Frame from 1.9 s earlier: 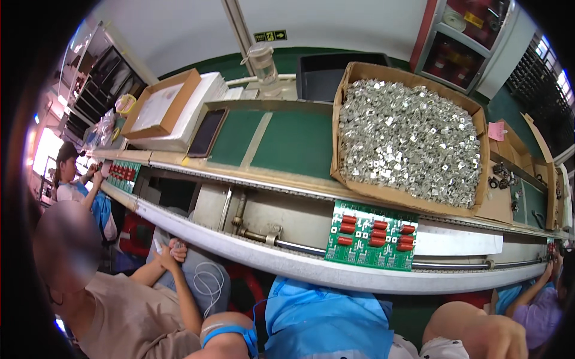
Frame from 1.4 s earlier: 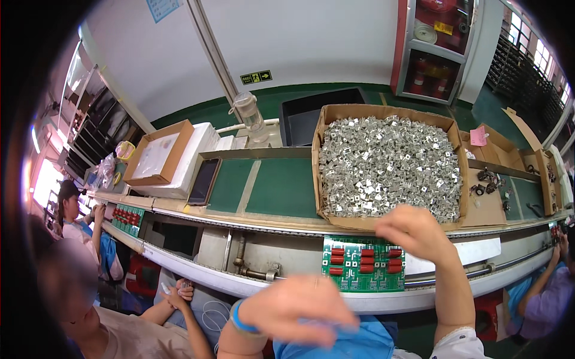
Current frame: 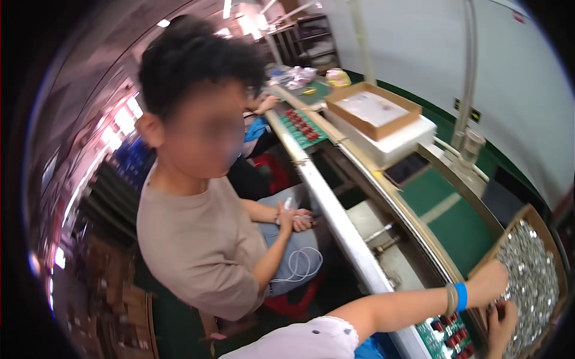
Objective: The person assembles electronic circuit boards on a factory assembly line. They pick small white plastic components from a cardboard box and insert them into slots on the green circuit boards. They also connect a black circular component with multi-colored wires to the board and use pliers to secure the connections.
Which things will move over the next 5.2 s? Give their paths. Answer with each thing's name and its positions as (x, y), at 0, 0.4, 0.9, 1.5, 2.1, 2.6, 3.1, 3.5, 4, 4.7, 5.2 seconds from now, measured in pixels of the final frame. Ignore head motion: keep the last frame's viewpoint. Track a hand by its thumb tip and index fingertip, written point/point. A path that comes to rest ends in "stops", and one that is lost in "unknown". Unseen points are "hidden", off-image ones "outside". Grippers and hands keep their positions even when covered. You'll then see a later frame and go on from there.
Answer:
green circuit board with red capacitors: (447, 336) (447, 336) (447, 336) (447, 336) (447, 336) (447, 336) (453, 335) (445, 341) outside hidden hidden
green circuit board with red capacitors: (303, 127) (303, 127) (303, 127) (303, 127) (303, 127) (303, 127) (340, 191) (331, 186) (357, 214) (430, 315) (441, 345)
left hand: (494, 291)/(494, 288) (496, 290)/(495, 288) (493, 295)/(492, 292) (494, 297)/(493, 293) (491, 297)/(491, 293) (501, 298)/(499, 291) (330, 194)/(325, 193) (329, 192)/(323, 190) (348, 227)/(344, 218) (405, 358)/(421, 336) (490, 342)/(499, 336)
right hand: (495, 312)/(499, 309) (494, 303)/(500, 297) (493, 311)/(498, 309) (495, 309)/(499, 306) (492, 304)/(498, 297) (507, 304)/(510, 299) (399, 330)/(415, 316) (390, 329)/(409, 328) (415, 354)/(430, 358) outside (517, 331)/(520, 327)

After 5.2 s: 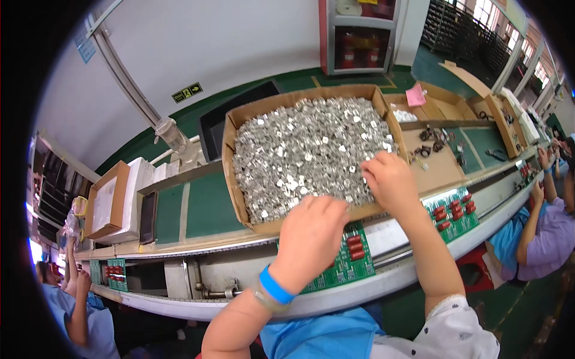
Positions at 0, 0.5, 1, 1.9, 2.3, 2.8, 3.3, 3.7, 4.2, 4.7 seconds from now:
small silver metal terminal: hidden hidden (277, 223) (282, 268) stops
small silver metal terminal: hidden (376, 158) (314, 248) (308, 262) stops
small silver metal terminal: hidden hidden hidden hidden hidden hidden (280, 212) (298, 272) (295, 270) hidden
small silver metal terminal: hidden hidden hidden hidden hidden hidden (335, 215) (358, 245) (347, 250) (336, 255)
left hand: (344, 224)/(344, 211) (356, 165)/(352, 157) (278, 231)/(278, 215) (283, 273)/(282, 264) (284, 272)/(285, 264) (295, 209)/(292, 203) (288, 209)/(289, 202) (298, 280)/(302, 263) (292, 276)/(298, 260) (311, 268)/(312, 261)
right hand: (367, 174)/(366, 168) (377, 163)/(375, 152) (325, 256)/(317, 249) (315, 265)/(300, 249) (320, 261)/(310, 243) (319, 206)/(318, 202) (342, 216)/(335, 203) (360, 249)/(354, 237) (343, 255)/(323, 228) (350, 252)/(340, 213)

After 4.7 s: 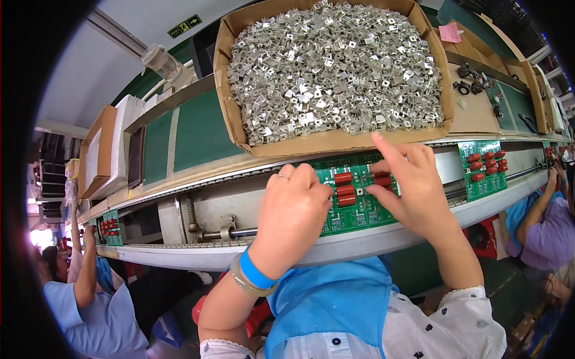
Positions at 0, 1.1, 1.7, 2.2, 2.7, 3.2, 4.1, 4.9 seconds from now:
black round component with colored wires: hidden hidden (466, 89) (466, 89) (466, 89) (466, 89) (454, 194) (331, 259)
small silver metal terminal: hidden (398, 129) (396, 185) (395, 186) (394, 185) (395, 185) hidden hidden
left hand: (325, 204)/(328, 196) (335, 126)/(330, 120) (346, 174)/(358, 161) (362, 194)/(380, 171) (361, 191)/(375, 173) (364, 197)/(369, 186) (401, 234)/(397, 189) (321, 249)/(344, 233)
right hand: (376, 188)/(372, 134) (401, 132)/(401, 123) (397, 192)/(393, 162) (396, 192)/(391, 164) (395, 194)/(389, 166) (431, 160)/(432, 151) (456, 206)/(441, 175) (332, 287)/(331, 266)

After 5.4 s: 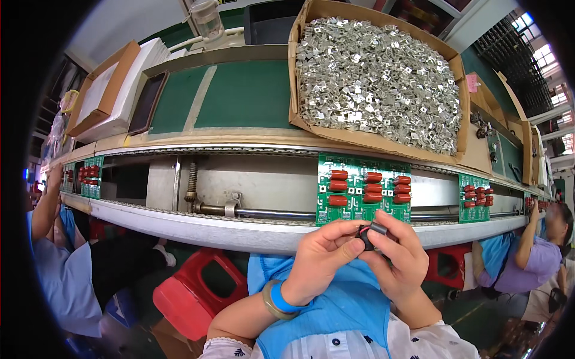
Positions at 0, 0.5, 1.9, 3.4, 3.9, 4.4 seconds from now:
black round component with colored wires: (369, 236) (375, 228) (357, 217) (356, 219) (350, 212) (335, 219)
left hand: (360, 244)/(366, 220) (332, 250)/(331, 224) (329, 247)/(332, 229) (328, 244)/(331, 229) (338, 232)/(348, 215) (317, 232)/(329, 216)
right hand: (357, 255)/(371, 231) (371, 247)/(375, 225) (358, 232)/(357, 213) (355, 232)/(356, 213) (376, 242)/(382, 225) (362, 250)/(370, 232)

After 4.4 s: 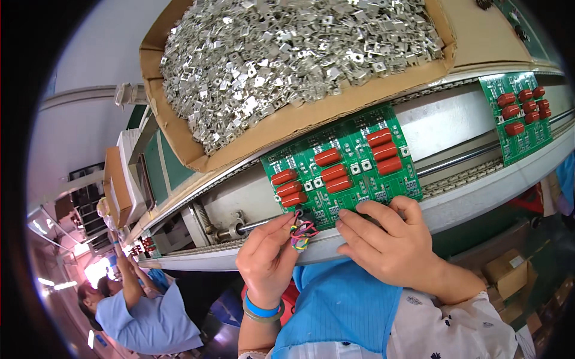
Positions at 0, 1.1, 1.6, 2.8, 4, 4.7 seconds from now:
black round component with colored wires: (300, 224) (321, 208) (328, 214) (328, 214) (328, 214) hidden
black round component with colored wires: hidden (489, 2) (383, 285) (394, 279) (390, 194) (393, 191)
left hand: (292, 239)/(292, 223) (315, 227)/(316, 215) (348, 277)/(393, 214) (375, 297)/(386, 249) (333, 232)/(345, 219) (336, 232)/(344, 219)
right hand: (347, 248)/(349, 226) (478, 0)/outside (387, 309)/(397, 277) (389, 297)/(389, 282) (397, 209)/(387, 197) (397, 209)/(387, 195)

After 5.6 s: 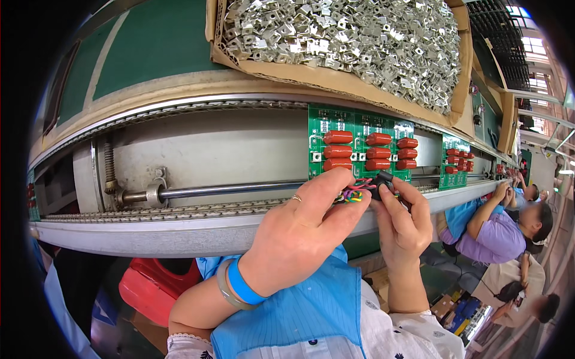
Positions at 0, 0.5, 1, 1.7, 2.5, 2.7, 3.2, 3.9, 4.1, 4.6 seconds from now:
black round component with colored wires: (382, 184) (383, 184) (381, 183) (382, 183) (380, 183) (379, 183) (376, 183) (370, 206) (367, 200) (360, 189)
left hand: (339, 211)/(361, 198) (339, 212)/(363, 198) (339, 212)/(361, 198) (340, 211)/(363, 199) (336, 213)/(363, 198) (336, 213)/(363, 198) (355, 219)/(390, 212) (354, 204)/(376, 189) (351, 208)/(369, 195) (349, 211)/(365, 195)
right hand: (372, 202)/(383, 186) (374, 201)/(384, 190) (374, 202)/(383, 189) (376, 203)/(383, 189) (375, 202)/(382, 187) (376, 201)/(382, 187) (373, 205)/(380, 188) (365, 235)/(379, 214) (368, 245)/(378, 232) (364, 225)/(373, 207)

